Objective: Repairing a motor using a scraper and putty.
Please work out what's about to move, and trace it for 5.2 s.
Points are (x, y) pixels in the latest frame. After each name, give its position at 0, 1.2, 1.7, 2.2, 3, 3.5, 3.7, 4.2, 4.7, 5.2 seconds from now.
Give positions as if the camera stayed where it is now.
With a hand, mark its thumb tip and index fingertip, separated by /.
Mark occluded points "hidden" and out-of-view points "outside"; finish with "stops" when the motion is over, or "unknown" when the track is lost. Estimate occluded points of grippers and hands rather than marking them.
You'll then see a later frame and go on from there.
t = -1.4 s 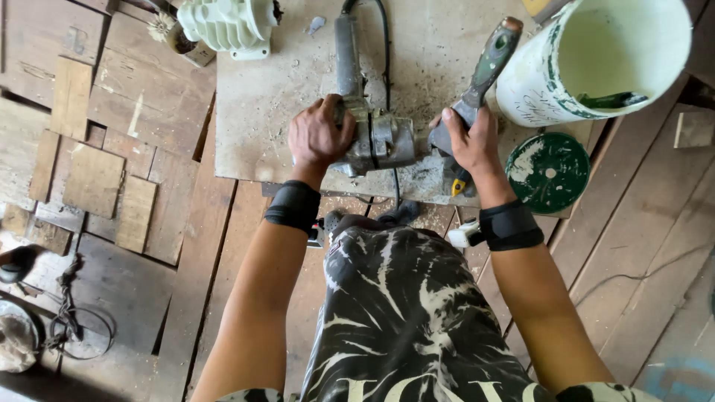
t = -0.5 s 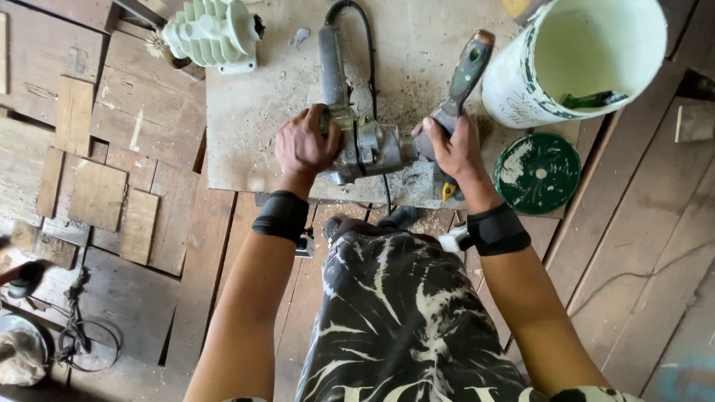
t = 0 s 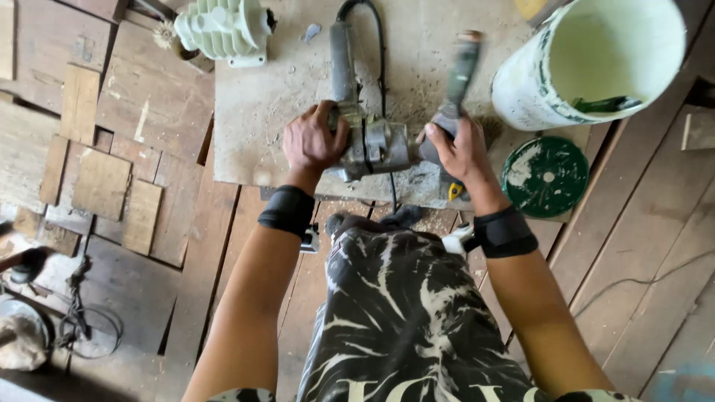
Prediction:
green-handled metal scraper: (451, 103) (450, 55) (446, 66) (443, 77) (484, 51) (483, 69) (488, 70) (489, 71) (492, 66) (448, 73)
left hand: (341, 114)/(332, 106) (348, 96)/(334, 89) unknown
right hand: (431, 120)/(436, 121) (426, 94)/(439, 88) unknown

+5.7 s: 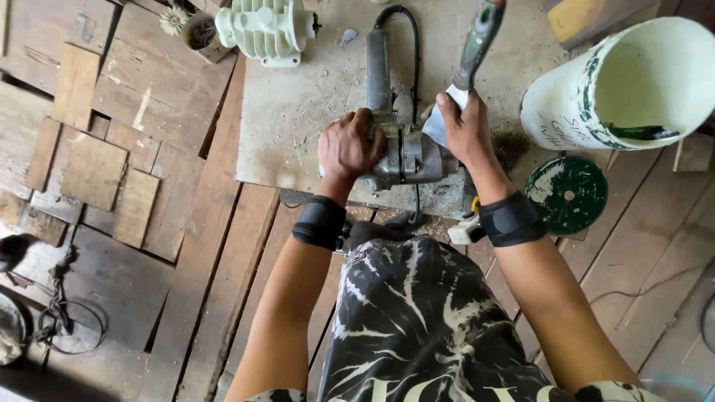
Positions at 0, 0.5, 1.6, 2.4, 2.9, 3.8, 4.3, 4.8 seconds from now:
green-handled metal scraper: (461, 84) (483, 116) (452, 132) (448, 119) (441, 134) (449, 110) (451, 118) (456, 133)
right hand: (443, 97)/(445, 101) (455, 128)/(454, 132) (426, 142)/(432, 139) (430, 139)/(432, 139) (430, 147)/(433, 147) (435, 133)/(442, 133) (432, 140)/(434, 137) (439, 153)/(435, 144)

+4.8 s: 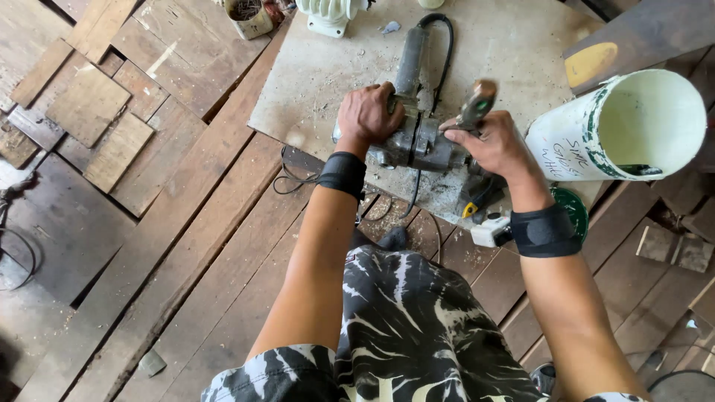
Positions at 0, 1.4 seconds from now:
green-handled metal scraper: (469, 119) (461, 135)

